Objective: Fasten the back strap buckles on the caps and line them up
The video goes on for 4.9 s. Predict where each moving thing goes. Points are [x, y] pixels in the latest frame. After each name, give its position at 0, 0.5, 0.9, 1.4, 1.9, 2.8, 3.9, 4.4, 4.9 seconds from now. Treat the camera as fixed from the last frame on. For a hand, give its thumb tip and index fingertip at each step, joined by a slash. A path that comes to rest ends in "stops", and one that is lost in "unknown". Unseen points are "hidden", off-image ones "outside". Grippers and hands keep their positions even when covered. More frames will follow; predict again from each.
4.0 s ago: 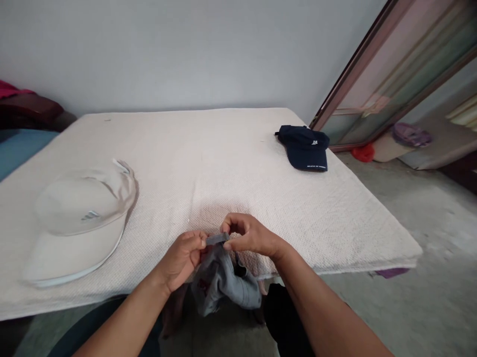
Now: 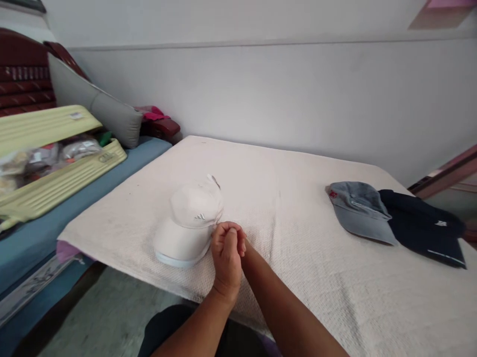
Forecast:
beige baseball cap: [190, 220] [190, 220] [191, 215] [193, 207] [259, 231] outside outside outside outside
left hand: [234, 228]/[240, 233] [232, 232]/[238, 237] [232, 232]/[236, 238] [238, 236]/[244, 242] [262, 255]/[265, 261] [335, 313]/[338, 306] [322, 300]/[325, 300] [328, 311]/[329, 307] [331, 318]/[329, 317]

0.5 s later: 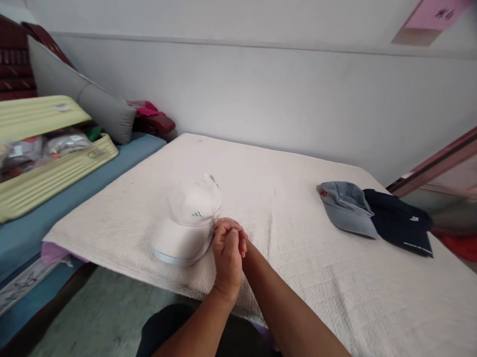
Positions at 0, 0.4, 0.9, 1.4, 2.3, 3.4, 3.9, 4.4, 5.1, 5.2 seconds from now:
beige baseball cap: [188, 218] [191, 213] [195, 205] [261, 228] outside outside stops
left hand: [236, 229]/[241, 233] [236, 229]/[240, 235] [242, 233]/[248, 238] [265, 250]/[267, 256] [332, 301]/[333, 295] [320, 290]/[322, 290] [325, 300]/[325, 296] [328, 305]/[326, 305] [332, 306]/[326, 310] [331, 307]/[325, 312]

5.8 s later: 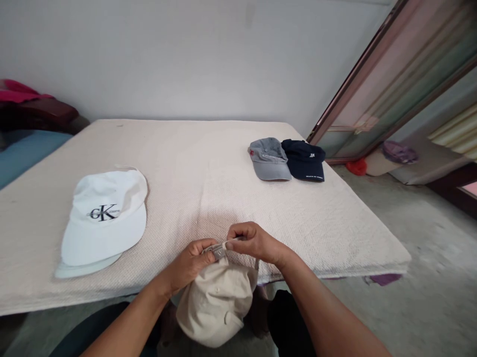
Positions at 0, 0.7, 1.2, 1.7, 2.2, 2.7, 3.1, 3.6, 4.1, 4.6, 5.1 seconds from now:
beige baseball cap: [215, 297] [215, 298] [215, 299] [216, 299] [214, 300] [215, 302] [213, 300] [215, 301] [217, 303] [219, 305] [220, 307]
left hand: [222, 253]/[225, 256] [222, 252]/[225, 256] [219, 252]/[222, 260] [219, 253]/[221, 259] [218, 250]/[226, 256] [220, 251]/[228, 253] [218, 250]/[224, 251] [218, 250]/[226, 251] [219, 250]/[224, 259] [222, 254]/[228, 260] [225, 264]/[231, 265]
right hand: [226, 246]/[234, 250] [225, 247]/[232, 251] [224, 250]/[231, 254] [226, 247]/[222, 243] [227, 247]/[220, 241] [224, 248]/[218, 245] [223, 243]/[226, 246] [225, 246]/[221, 242] [225, 249]/[219, 246] [230, 255]/[225, 248] [230, 263]/[217, 250]

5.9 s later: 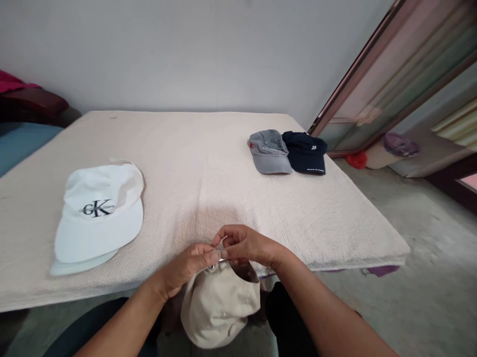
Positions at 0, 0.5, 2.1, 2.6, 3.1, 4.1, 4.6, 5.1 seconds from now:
beige baseball cap: [220, 302] [215, 277] [234, 148] stops
white CK cap: [99, 210] [99, 210] [99, 210] [99, 210] [99, 210] [163, 231] [220, 277] [229, 286]
left hand: [218, 250]/[222, 262] [186, 222]/[196, 224] [183, 214]/[184, 211] [146, 208]/[155, 213] [73, 213]/[82, 212] [74, 200]/[121, 193] [199, 266]/[213, 252] [216, 238]/[221, 237]
right hand: [220, 257]/[216, 247] [230, 222]/[222, 231] [250, 162]/[252, 164] unknown

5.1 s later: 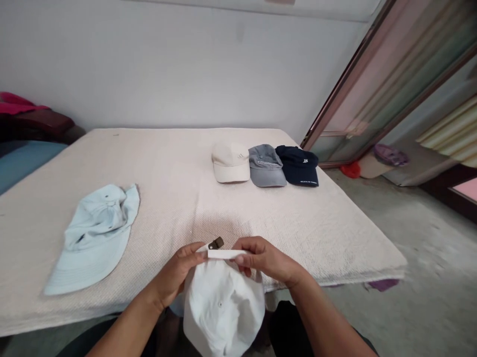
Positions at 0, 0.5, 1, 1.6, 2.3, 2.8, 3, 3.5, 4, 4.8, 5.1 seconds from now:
white CK cap: [224, 304] [223, 306] [221, 310] [222, 309] [221, 314] [220, 316] [219, 315] [218, 315] [219, 319] [218, 317] [217, 312]
left hand: [211, 253]/[216, 252] [209, 252]/[209, 253] [208, 258]/[210, 251] [209, 258]/[211, 251] [213, 264]/[216, 263] [214, 270]/[215, 267] [216, 267]/[216, 268] [216, 267]/[218, 266] [215, 274]/[214, 269] [215, 278]/[220, 274] [217, 269]/[217, 275]
right hand: [234, 259]/[235, 265] [241, 239]/[244, 250] [231, 251]/[238, 259] [233, 254]/[240, 261] [230, 259]/[230, 263] [227, 261]/[229, 265] [226, 261]/[228, 264] [219, 261]/[220, 262] [222, 263]/[224, 265] [215, 268]/[215, 264] [213, 269]/[213, 265]

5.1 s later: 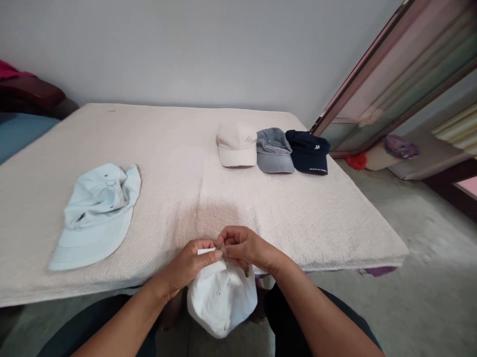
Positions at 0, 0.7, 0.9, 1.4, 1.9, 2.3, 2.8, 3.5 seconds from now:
white CK cap: [222, 292] [203, 233] [243, 223] [331, 209] [342, 211] stops
light blue baseball cap: [98, 214] [98, 214] [98, 214] [98, 214] [98, 214] [98, 214] [127, 230] [175, 246]
right hand: [219, 252]/[219, 248] [268, 249]/[256, 236] [299, 219]/[291, 212] [383, 213]/[375, 211] [305, 196]/[300, 191] [228, 208]/[221, 208] [188, 224]/[185, 218] [206, 214]/[203, 210]

